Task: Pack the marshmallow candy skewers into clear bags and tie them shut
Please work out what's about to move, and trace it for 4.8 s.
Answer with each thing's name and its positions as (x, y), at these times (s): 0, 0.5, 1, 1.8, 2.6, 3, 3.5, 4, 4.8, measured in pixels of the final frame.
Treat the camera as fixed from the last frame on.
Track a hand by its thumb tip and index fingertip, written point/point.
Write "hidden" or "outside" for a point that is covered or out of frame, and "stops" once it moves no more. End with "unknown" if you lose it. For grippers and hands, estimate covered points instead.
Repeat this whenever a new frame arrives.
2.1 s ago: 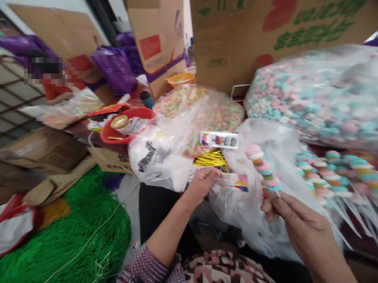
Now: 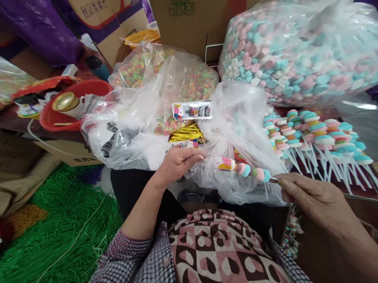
pastel marshmallow skewer with pink tip: (243, 169) (234, 173) (225, 161) (214, 142) (200, 141) (199, 135) (196, 132) (210, 134) (194, 134)
clear printed candy bag: (216, 164) (217, 169) (216, 158) (207, 129) (193, 132) (192, 126) (192, 125) (208, 131) (191, 132)
left hand: (204, 155)/(206, 157) (210, 161)/(214, 161) (165, 132)/(213, 125) (205, 144)/(214, 125) (197, 133)/(207, 123) (222, 156)/(226, 144) (207, 133)/(214, 134) (224, 157)/(226, 149) (219, 159)/(214, 169)
right hand: (278, 182)/(270, 183) (264, 184)/(260, 183) (253, 176)/(248, 186) (229, 176)/(218, 174) (224, 174)/(218, 180) (226, 166)/(218, 170) (218, 169)/(212, 174) (221, 164)/(215, 170) (223, 161)/(215, 149)

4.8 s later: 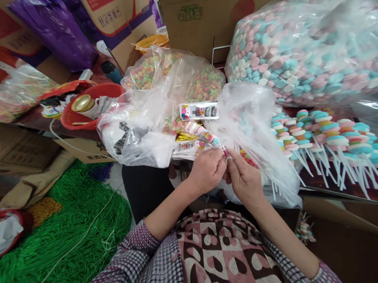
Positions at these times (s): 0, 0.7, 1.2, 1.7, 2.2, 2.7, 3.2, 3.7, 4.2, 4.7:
pastel marshmallow skewer with pink tip: (201, 133) (204, 134) (228, 160) (228, 148) (155, 129) (157, 130) (161, 129) (169, 131) (180, 130) (200, 138)
clear printed candy bag: (198, 131) (202, 131) (229, 155) (230, 146) (154, 127) (156, 128) (160, 127) (168, 129) (179, 127) (201, 133)
gold twist tie: hidden hidden hidden hidden hidden hidden hidden (191, 130) (187, 144) (193, 153)
left hand: (226, 157)/(220, 167) (225, 143)/(226, 143) (228, 173)/(227, 193) (221, 166)/(221, 179) (164, 135)/(170, 143) (165, 135)/(170, 143) (168, 136)/(174, 143) (174, 137)/(179, 145) (180, 140)/(185, 149) (192, 149)/(190, 161)
right hand: (229, 160)/(221, 148) (222, 164)/(218, 160) (239, 158)/(219, 145) (212, 160)/(215, 145) (195, 134)/(193, 136) (195, 131)/(197, 138) (197, 129)/(194, 133) (193, 131)/(192, 136) (192, 145)/(191, 149) (191, 151)/(189, 151)

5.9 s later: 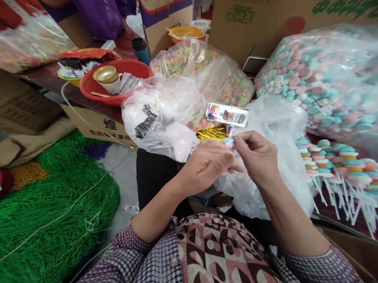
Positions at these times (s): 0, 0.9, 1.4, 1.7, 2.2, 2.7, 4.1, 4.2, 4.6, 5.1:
pastel marshmallow skewer with pink tip: (229, 143) (315, 219) hidden hidden hidden hidden hidden hidden hidden hidden
clear printed candy bag: (230, 141) (321, 222) hidden hidden hidden hidden hidden hidden hidden hidden
clear printed candy bag: hidden (213, 148) (215, 144) (218, 140) (253, 157) (254, 161) (258, 152) (256, 151) (251, 146) (262, 156)
pastel marshmallow skewer with blue tip: hidden hidden hidden hidden hidden hidden hidden hidden outside (317, 181)
left hand: (235, 151)/(240, 172) (262, 195)/(279, 182) (209, 142)/(207, 142) (213, 135)/(212, 139) (243, 158)/(240, 155) (244, 153)/(233, 165) (243, 153)/(242, 155) (241, 152)/(239, 153) (240, 147)/(233, 147) (243, 153)/(243, 158)
right hand: (234, 140)/(232, 144) (279, 197)/(276, 198) unknown

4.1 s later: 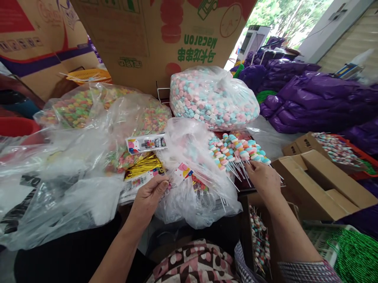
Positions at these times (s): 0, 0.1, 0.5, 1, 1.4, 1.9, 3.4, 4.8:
clear printed candy bag: (177, 175) (177, 175) (169, 173) (172, 184) (173, 189) (177, 195) (146, 177) (148, 182)
pastel marshmallow skewer with blue tip: hidden hidden (252, 151) (220, 180) (211, 184) (205, 191) (162, 182) (155, 179)
left hand: (167, 182)/(170, 182) (166, 181)/(168, 181) (160, 179)/(161, 178) (158, 188)/(165, 189) (159, 190)/(166, 190) (172, 194)/(176, 194) (152, 198)/(168, 175) (177, 195)/(178, 209)
right hand: (246, 163)/(247, 167) (246, 162)/(247, 168) (256, 160)/(254, 159) (236, 190)/(232, 183) (232, 192)/(227, 187) (223, 198)/(222, 197) (182, 203)/(178, 210) (181, 201)/(175, 186)

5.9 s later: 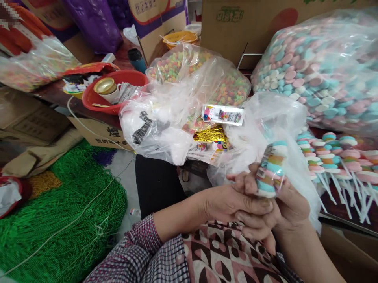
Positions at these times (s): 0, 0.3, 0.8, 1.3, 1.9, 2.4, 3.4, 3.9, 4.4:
clear printed candy bag: (272, 169) (277, 161) (207, 123) (184, 122) (186, 123) (188, 124) (199, 125) (206, 123) (208, 126)
pastel marshmallow skewer with blue tip: (270, 172) (273, 163) (206, 126) (184, 124) (187, 125) (188, 126) (199, 127) (205, 127) (207, 129)
gold twist tie: hidden hidden hidden hidden hidden (213, 128) (201, 142) (203, 144) (206, 146)
left hand: (267, 170)/(269, 181) (266, 183)/(254, 195) (205, 141)/(205, 150) (189, 132)/(191, 142) (191, 133)/(193, 144) (193, 133)/(195, 144) (202, 141)/(201, 147) (203, 141)/(203, 149) (206, 141)/(203, 150)
right hand: (277, 180)/(247, 165) (260, 175)/(259, 167) (219, 133)/(215, 135) (214, 134)/(214, 139) (218, 130)/(214, 133) (218, 131)/(215, 132) (206, 142)/(201, 143) (208, 146)/(206, 144) (210, 148)/(207, 148)

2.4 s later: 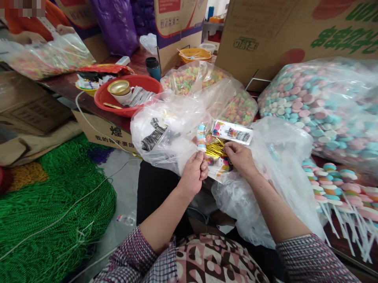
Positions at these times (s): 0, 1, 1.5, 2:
clear printed candy bag: (201, 138) (211, 140) (219, 139) (221, 142)
pastel marshmallow skewer with blue tip: (201, 140) (211, 142) (217, 142) (220, 145)
gold twist tie: (221, 143) (212, 157) (214, 159) (216, 162)
left hand: (206, 148)/(205, 158) (213, 156)/(211, 162) (214, 156)/(212, 164) (217, 157)/(213, 165)
right hand: (227, 147)/(223, 147) (217, 158)/(212, 158) (219, 162)/(216, 159) (221, 164)/(217, 164)

